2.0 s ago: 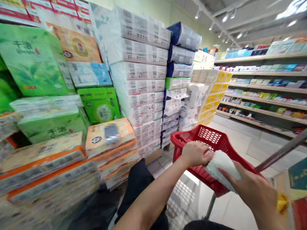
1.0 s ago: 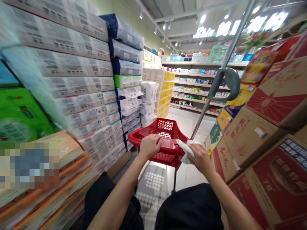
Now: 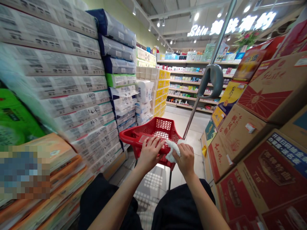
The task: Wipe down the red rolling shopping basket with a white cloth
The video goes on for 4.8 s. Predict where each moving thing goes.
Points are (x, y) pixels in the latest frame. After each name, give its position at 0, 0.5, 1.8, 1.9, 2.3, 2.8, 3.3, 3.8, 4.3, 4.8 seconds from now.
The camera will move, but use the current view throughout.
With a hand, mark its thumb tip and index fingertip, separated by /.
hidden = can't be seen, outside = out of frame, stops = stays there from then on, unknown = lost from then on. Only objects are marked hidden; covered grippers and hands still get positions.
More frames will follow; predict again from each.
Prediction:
white cloth: (174, 150) (151, 153) (158, 158) (157, 158) (164, 159) (158, 157) (168, 159) (160, 158) (160, 155) (165, 159)
left hand: (161, 153)/(165, 141) (139, 147)/(145, 136) (146, 147)/(150, 139) (146, 148)/(150, 139) (146, 148)/(152, 139) (148, 148)/(153, 139) (150, 147)/(154, 137) (149, 147)/(153, 138) (150, 147)/(153, 138) (150, 150)/(154, 138)
right hand: (174, 148)/(174, 147) (141, 157)/(143, 146) (144, 156)/(149, 150) (144, 158)/(148, 148) (164, 168)/(162, 158) (153, 163)/(149, 151) (169, 173)/(161, 167) (158, 165)/(149, 158) (155, 167)/(146, 160) (166, 167)/(157, 161)

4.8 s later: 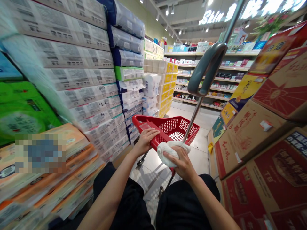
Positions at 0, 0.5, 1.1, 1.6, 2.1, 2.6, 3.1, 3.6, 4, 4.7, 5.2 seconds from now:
red rolling shopping basket: (170, 132) (178, 141) (184, 152) (184, 149) stops
white cloth: (172, 152) (151, 146) (166, 155) (167, 142) (160, 136) (166, 102) (158, 134) (160, 115) (155, 134) (155, 126) (156, 135)
left hand: (157, 143)/(161, 132) (146, 134)/(150, 125) (136, 144)/(146, 140) (155, 149)/(158, 143) (156, 145)/(159, 144) (157, 144)/(158, 141) (153, 98)/(150, 90) (166, 99)/(166, 98) stops
right hand: (173, 159)/(164, 153) (148, 156)/(140, 148) (169, 163)/(163, 161) (171, 144)/(171, 136) (160, 144)/(160, 138) (163, 104)/(165, 102) (158, 138)/(158, 136) (157, 116)/(158, 113) (154, 139)/(155, 137) (154, 128)/(155, 126) (160, 130)/(156, 130)

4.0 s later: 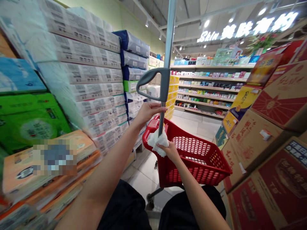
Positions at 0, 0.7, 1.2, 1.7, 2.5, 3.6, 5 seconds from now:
white cloth: (158, 141) (159, 133) (159, 141) (157, 137) (160, 145) (172, 77) (168, 108)
left hand: (167, 109)/(167, 109) (168, 110)/(168, 108) (169, 111)/(169, 109) (167, 110)/(167, 109) (164, 105)/(166, 103) (156, 103)/(150, 78) (146, 94)/(152, 78)
right hand: (158, 145)/(158, 144) (158, 135)/(158, 134) (163, 137)/(159, 137) (158, 135)/(158, 136) (161, 144)/(162, 143) (170, 89)/(160, 72) (165, 115)/(156, 106)

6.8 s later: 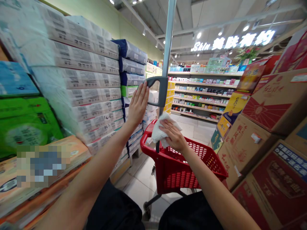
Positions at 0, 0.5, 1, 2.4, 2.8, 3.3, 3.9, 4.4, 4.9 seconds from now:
red rolling shopping basket: (183, 161) (184, 159) (180, 155) (168, 154) (167, 151) (166, 151) (166, 150) stops
white cloth: (164, 128) (171, 157) (164, 155) (174, 163) (173, 162) (173, 160) (154, 153) (177, 162) (158, 158)
left hand: (144, 100)/(150, 86) (157, 161)/(163, 152) (153, 155)/(158, 147) (143, 159)/(148, 149) (142, 157)/(147, 148) (141, 158)/(147, 147) (138, 157)/(145, 146) (138, 157)/(145, 146) (136, 160)/(142, 148)
right hand: (166, 135)/(158, 127) (173, 163)/(166, 154) (163, 159)/(161, 151) (173, 166)/(169, 159) (172, 164)/(167, 158) (172, 164)/(167, 157) (153, 161)/(147, 151) (174, 167)/(170, 158) (158, 166)/(152, 156)

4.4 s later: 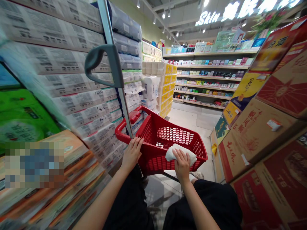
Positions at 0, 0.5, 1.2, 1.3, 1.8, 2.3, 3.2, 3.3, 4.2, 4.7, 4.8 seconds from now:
white cloth: (180, 154) (159, 151) (155, 152) (154, 151) (181, 158) (164, 153) (164, 153) (169, 154) (161, 152) (171, 155) (160, 153)
right hand: (177, 159)/(172, 150) (159, 159)/(152, 149) (154, 158)/(148, 147) (153, 158)/(147, 147) (178, 162)/(173, 153) (164, 160)/(157, 150) (162, 159)/(155, 150) (168, 160)/(161, 151) (160, 158)/(153, 150) (169, 160)/(162, 151) (159, 158)/(152, 149)

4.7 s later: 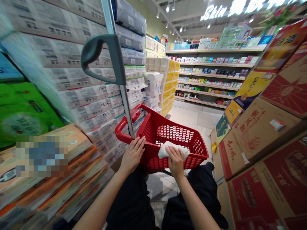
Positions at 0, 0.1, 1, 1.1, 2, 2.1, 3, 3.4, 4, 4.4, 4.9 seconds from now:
white cloth: (173, 151) (162, 148) (176, 151) (162, 148) (181, 153) (165, 149) (186, 153) (157, 146) (184, 153) (158, 147) (182, 152)
right hand: (171, 155)/(165, 147) (161, 153)/(155, 145) (174, 156)/(169, 148) (161, 153)/(156, 145) (178, 156)/(173, 148) (164, 154)/(158, 145) (184, 158)/(179, 150) (156, 152)/(150, 143) (182, 158)/(177, 150) (156, 152)/(150, 143) (180, 158)/(175, 149)

